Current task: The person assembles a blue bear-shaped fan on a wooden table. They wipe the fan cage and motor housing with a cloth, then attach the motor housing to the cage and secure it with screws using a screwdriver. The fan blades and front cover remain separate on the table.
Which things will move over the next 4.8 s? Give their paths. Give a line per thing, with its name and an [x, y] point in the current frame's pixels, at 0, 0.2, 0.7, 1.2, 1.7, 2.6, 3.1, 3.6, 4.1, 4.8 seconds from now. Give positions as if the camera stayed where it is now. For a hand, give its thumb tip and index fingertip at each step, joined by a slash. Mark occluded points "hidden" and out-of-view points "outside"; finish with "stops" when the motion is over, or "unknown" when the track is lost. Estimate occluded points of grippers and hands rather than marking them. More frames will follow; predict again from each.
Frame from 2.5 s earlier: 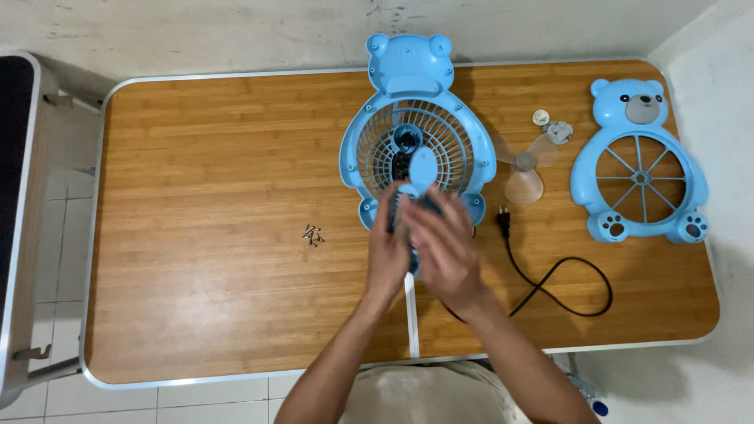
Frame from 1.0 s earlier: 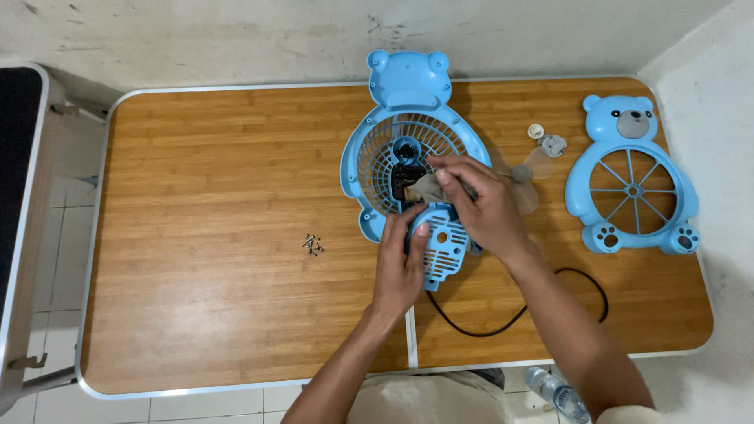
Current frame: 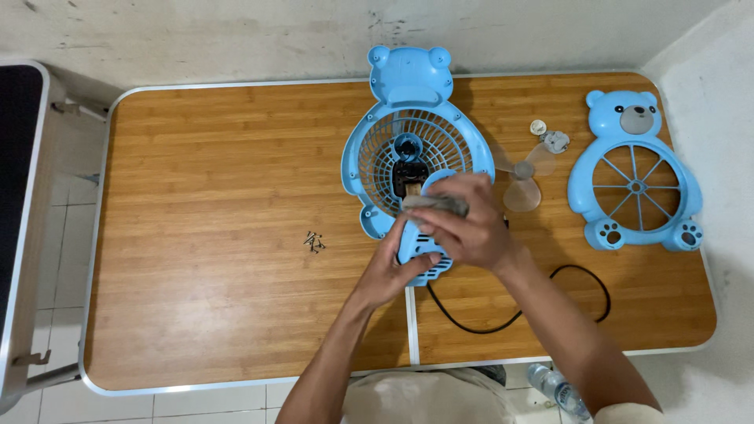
blue slotted motor housing cover: [426, 236] [431, 238] [412, 220] [427, 220] [428, 238] [429, 235] [416, 224] [410, 202] [419, 234] [412, 231]
grey and blue cloth: [434, 206] [433, 188] [407, 200] [412, 238] [422, 238] [429, 203] [415, 215] [397, 257] [430, 200] [421, 204]
left hand: [433, 259]/[425, 208] [437, 256]/[428, 205] [420, 252]/[411, 197] [438, 272]/[440, 240] [405, 228]/[440, 226] [412, 210]/[427, 200] [398, 205]/[423, 187] [373, 201]/[404, 172] [393, 209]/[429, 224] [419, 250]/[422, 210]
right hand: [414, 229]/[412, 212] [440, 187]/[445, 183] [405, 216]/[412, 193] [405, 256]/[408, 240] [424, 248]/[419, 237] [430, 201]/[432, 186] [416, 222]/[420, 208] [391, 272]/[396, 263] [433, 199]/[436, 190] [418, 206]/[426, 190]

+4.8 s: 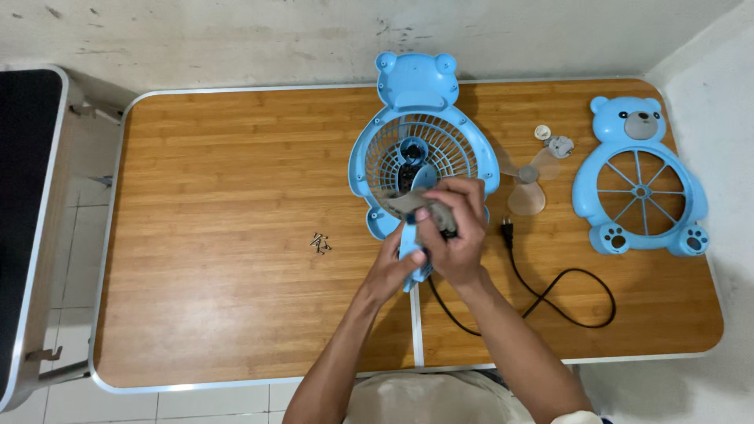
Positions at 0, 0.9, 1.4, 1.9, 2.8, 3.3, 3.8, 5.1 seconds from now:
blue slotted motor housing cover: [415, 236] [421, 220] [412, 205] [430, 204] [429, 254] [439, 243] [466, 211] [438, 229]
grey and blue cloth: [424, 210] [408, 213] [404, 223] [433, 241] [393, 224] [394, 202] [459, 274] [400, 220]
left hand: [422, 254]/[426, 215] [410, 231]/[407, 201] [394, 221]/[393, 201] [446, 253]/[428, 221] [400, 226]/[403, 206] [413, 208]/[412, 172] [465, 270]/[452, 222] [423, 218]/[418, 183]
right hand: [420, 212]/[428, 196] [427, 237]/[403, 221] [431, 234]/[437, 201] [427, 247]/[445, 212] [466, 255]/[441, 232] [483, 235]/[445, 223] [508, 227]/[472, 212] [475, 228]/[449, 201]

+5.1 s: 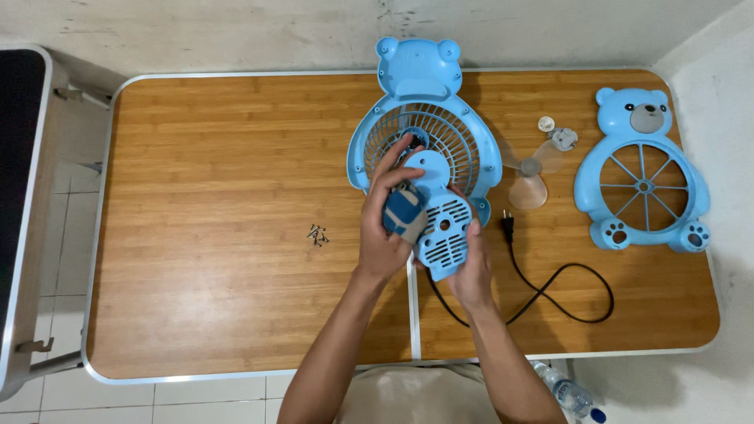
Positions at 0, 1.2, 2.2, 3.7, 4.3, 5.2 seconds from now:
blue slotted motor housing cover: [442, 221] [436, 227] [453, 212] [459, 206] [473, 196] [451, 212]
grey and blue cloth: [404, 212] [407, 209] [439, 232] [434, 263] [417, 228] [459, 203]
left hand: [428, 210]/[424, 174] [425, 199]/[426, 169] [455, 218]/[457, 203] [443, 244]/[443, 215] [425, 222]/[408, 210] [453, 232]/[479, 202]
right hand: [480, 221]/[454, 193] [462, 228]/[459, 205] [485, 213]/[474, 190] [491, 212]/[456, 187] [500, 204]/[461, 189] [483, 212]/[453, 195]

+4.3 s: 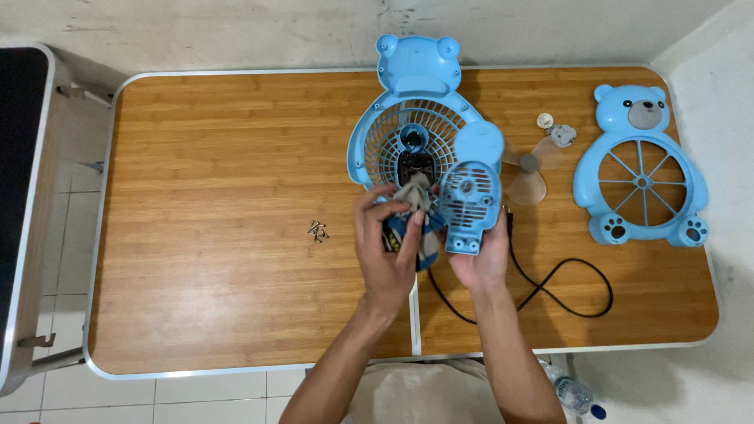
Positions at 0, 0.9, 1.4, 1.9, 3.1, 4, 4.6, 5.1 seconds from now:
blue slotted motor housing cover: [471, 191] [450, 207] [449, 211] [448, 207] [438, 219] [438, 221] [442, 204] [442, 209]
grey and blue cloth: [415, 221] [456, 197] [434, 178] [452, 238] [433, 226] [431, 232] [446, 224] [461, 236]
left hand: [423, 215]/[406, 203] [451, 226]/[476, 195] [417, 219]/[439, 181] [438, 252]/[458, 233] [430, 217]/[423, 205] [429, 236]/[436, 204] [439, 241]/[444, 224] [456, 245]/[467, 230]
right hand: [499, 198]/[459, 184] [482, 206]/[451, 190] [484, 206]/[449, 194] [480, 213]/[441, 203] [471, 218]/[451, 193] [467, 222]/[447, 200] [477, 214]/[459, 189] [469, 224]/[441, 215]

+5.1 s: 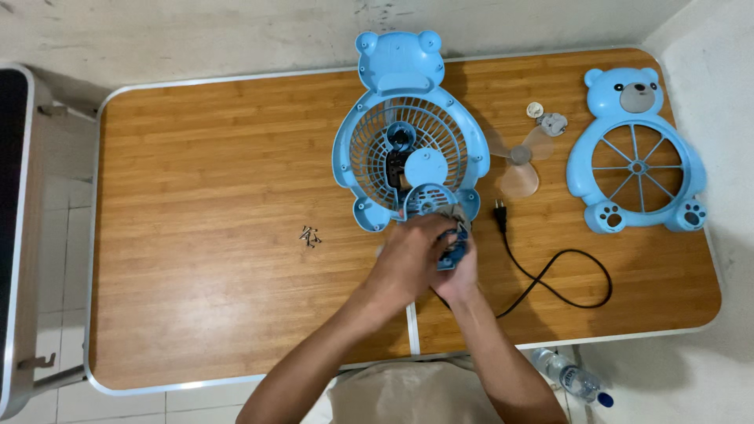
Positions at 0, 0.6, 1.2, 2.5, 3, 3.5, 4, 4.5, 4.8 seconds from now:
blue slotted motor housing cover: [432, 205] [459, 199] [437, 214] [449, 155] [417, 145] [414, 141] [410, 141] [403, 161] [402, 166]
grey and blue cloth: [451, 233] [463, 239] [422, 223] [374, 251] [367, 263] stops
left hand: [445, 244]/[456, 228] [444, 266]/[458, 248] [420, 241]/[429, 209] [384, 265]/[373, 245] [400, 166]/[395, 138] [403, 171]/[395, 127] [397, 173]/[396, 124] [393, 192]/[390, 144] [390, 195]/[388, 149]
right hand: [460, 218]/[432, 211] [488, 209]/[448, 194] [468, 217]/[439, 204] [445, 174]/[468, 141] [399, 165]/[429, 119] [412, 186]/[423, 113] [412, 190]/[420, 119] [405, 204]/[411, 138] [404, 208]/[411, 147]

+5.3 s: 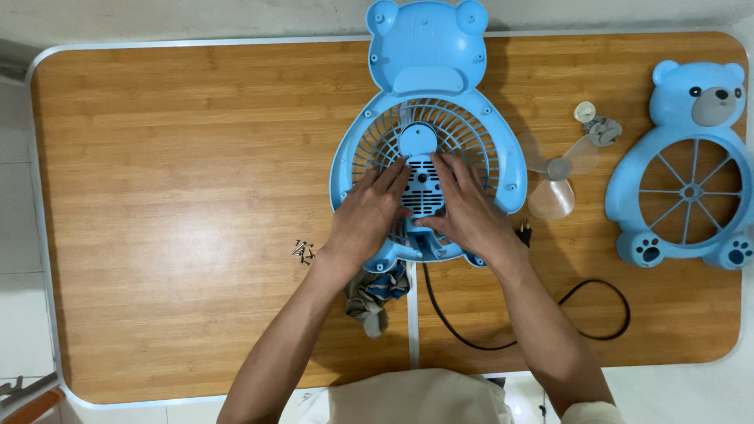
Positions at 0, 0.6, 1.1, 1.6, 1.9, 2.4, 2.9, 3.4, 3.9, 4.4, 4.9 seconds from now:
left hand: [405, 218]/[405, 168] [406, 215]/[406, 169] [408, 218]/[407, 171] [404, 220]/[407, 169] [405, 219]/[407, 169] [372, 210]/[398, 158] [388, 208]/[407, 166] [401, 207]/[409, 165] stops

